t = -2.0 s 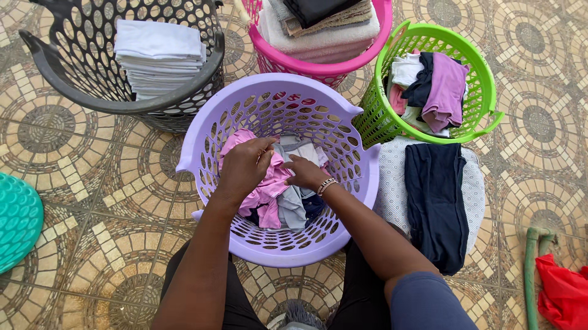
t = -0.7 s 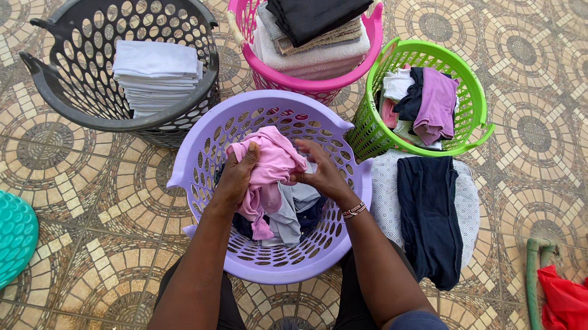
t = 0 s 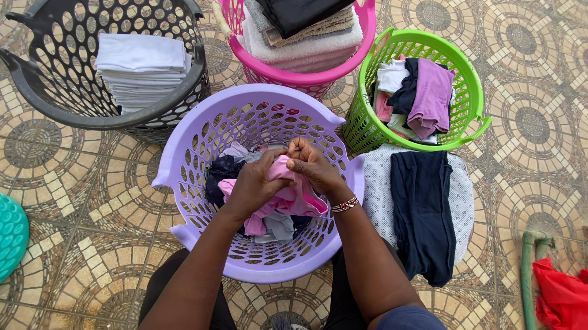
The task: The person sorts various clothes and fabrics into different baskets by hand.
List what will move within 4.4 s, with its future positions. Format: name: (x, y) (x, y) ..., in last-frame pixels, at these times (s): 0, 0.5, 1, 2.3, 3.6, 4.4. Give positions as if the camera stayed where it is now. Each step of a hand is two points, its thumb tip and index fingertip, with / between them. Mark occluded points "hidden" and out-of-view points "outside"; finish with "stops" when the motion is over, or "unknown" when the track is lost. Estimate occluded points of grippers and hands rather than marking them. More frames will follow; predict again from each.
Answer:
light pink shirt: (287, 191) (267, 168) (273, 179) (269, 188) (301, 201) (324, 186)
left hand: (295, 183)/(287, 152) (223, 158)/(204, 151) (223, 139)/(215, 153) (270, 173)/(268, 154) (254, 196)/(305, 164) (312, 213)/(320, 196)
right hand: (286, 160)/(289, 150) (313, 151)/(319, 153) (330, 136)/(323, 136) (329, 174)/(304, 140) (319, 188)/(309, 159) (343, 124)/(344, 136)

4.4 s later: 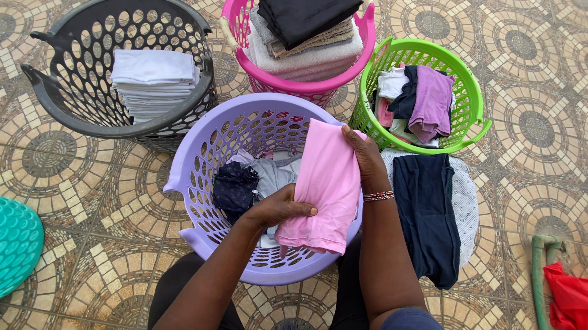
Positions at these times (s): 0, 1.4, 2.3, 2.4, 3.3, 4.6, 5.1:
light pink shirt: (326, 186) (445, 204) (174, 120) (175, 113) (168, 115) stops
grey T-shirt with logo: (272, 177) (272, 177) (272, 177) (272, 177) (321, 174) (297, 140) (278, 138)
left hand: (315, 211)/(322, 196) (306, 180)/(313, 171) (197, 144)/(164, 131) (198, 141)/(165, 124) (276, 156)/(274, 155) (168, 141)/(167, 109) (184, 130)/(201, 118)
right hand: (343, 126)/(344, 138) (448, 202)/(457, 193) (292, 173)/(296, 156) (297, 168)/(300, 154) (314, 154)/(318, 148) (379, 123)/(369, 110) (390, 122)/(375, 115)

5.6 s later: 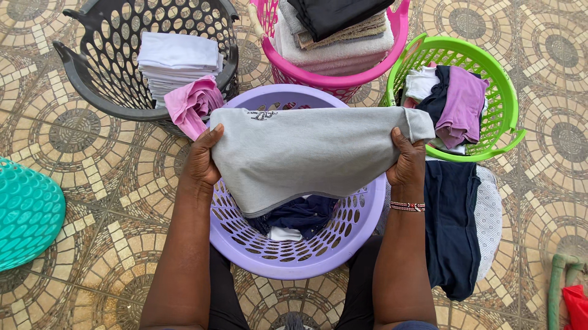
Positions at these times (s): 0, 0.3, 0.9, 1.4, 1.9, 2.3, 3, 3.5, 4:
grey T-shirt with logo: (312, 151) (308, 132) (314, 151) (303, 150) (304, 129) (314, 149) (307, 149) (287, 156) (310, 140)
left hand: (225, 125)/(229, 120) (199, 110)/(196, 104) (215, 122)/(205, 101) (201, 114)/(222, 108) (178, 111)/(183, 102) (216, 122)/(209, 110) (264, 141)/(255, 133) (285, 147)/(290, 146) (231, 136)/(236, 135)
right hand: (395, 126)/(402, 122) (403, 126)/(413, 118) (423, 127)/(406, 113) (388, 132)/(387, 122) (425, 124)/(418, 115) (422, 128)/(418, 118) (322, 136)/(326, 135) (287, 167)/(292, 148) (414, 124)/(405, 114)

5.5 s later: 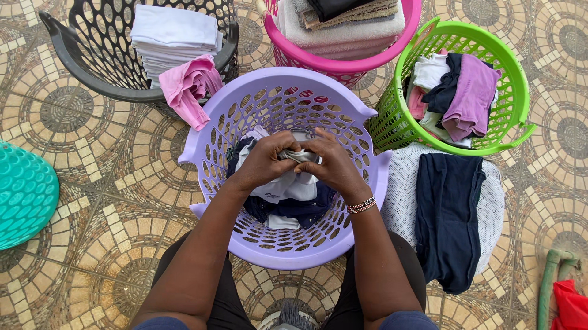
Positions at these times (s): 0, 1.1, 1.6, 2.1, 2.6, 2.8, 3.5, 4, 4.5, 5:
grey T-shirt with logo: (292, 174) (303, 151) (297, 170) (323, 155) (324, 147) (319, 153) outside (445, 205) (443, 204) (447, 212)
left hand: (303, 162)/(300, 156) (280, 121)/(271, 133) (301, 159)/(303, 154) (283, 143)/(279, 136) (311, 142)/(308, 136) (305, 136)/(305, 130) (269, 121)/(272, 104) (277, 119)/(279, 106) (255, 113)/(259, 105) (249, 109)/(252, 102)
right hand: (293, 170)/(297, 150) (334, 132)/(329, 129) (322, 165)/(347, 104) (347, 117)/(348, 118) (336, 132)/(358, 109) (314, 176)/(331, 111) outside (460, 187)/(482, 180) (435, 195)/(463, 184) (310, 171)/(326, 160)

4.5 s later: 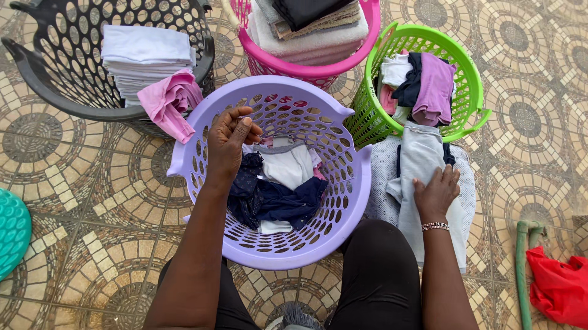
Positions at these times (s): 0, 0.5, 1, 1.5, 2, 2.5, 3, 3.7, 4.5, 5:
white pants with grey waistband: (287, 164) (285, 165) (280, 153) (272, 126) (312, 123) (299, 150) (312, 116) (261, 132) (312, 170) (339, 156)
left hand: (247, 118)/(250, 110) (240, 116)/(242, 109) (249, 128)/(250, 119) (294, 147)/(291, 126) (266, 143)/(266, 119) (250, 152)/(257, 133) (297, 116)/(292, 108) (243, 104)/(232, 92) (301, 155)/(315, 144) (307, 171)/(315, 164)
right hand: (414, 181)/(438, 168) (297, 174)/(310, 162) (288, 150)/(293, 153) (317, 123)/(291, 127) (359, 132)/(349, 106) (343, 141)/(350, 129) (316, 123)/(327, 117) (279, 192)/(269, 159) (319, 169)/(313, 138) (345, 120)/(350, 114)

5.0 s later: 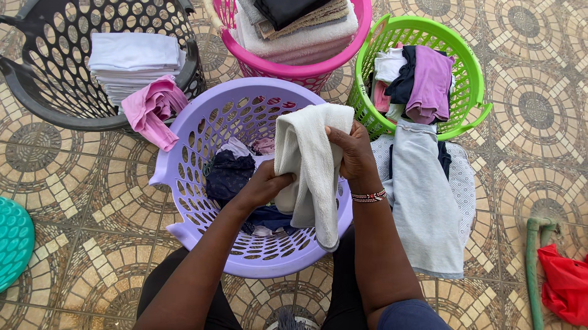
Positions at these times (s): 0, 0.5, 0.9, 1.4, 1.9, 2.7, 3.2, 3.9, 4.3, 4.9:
white pants with grey waistband: (312, 165) (316, 168) (380, 173) (437, 191) (430, 196) stops
navy pants with heart-print waistband: (271, 218) (271, 218) (271, 218) (271, 218) (271, 218) (272, 156) (265, 179) (252, 175) (264, 132) (251, 128)
left hand: (289, 177)/(297, 170) (303, 185)/(303, 155) (321, 223)/(334, 183) (302, 202)/(319, 190) (248, 159)/(257, 146) (270, 173)/(255, 132) (277, 182)/(281, 179) (204, 178)/(224, 171) (242, 115)/(246, 114) (263, 127)/(244, 105)
right hand: (318, 127)/(325, 119) (319, 129)/(349, 123) (386, 175)/(426, 135) (432, 198)/(455, 186) (328, 171)/(329, 150) (306, 133)/(310, 129) (287, 153)/(288, 133) (312, 161)/(307, 159) (294, 125)/(305, 125) (268, 142)/(288, 122)

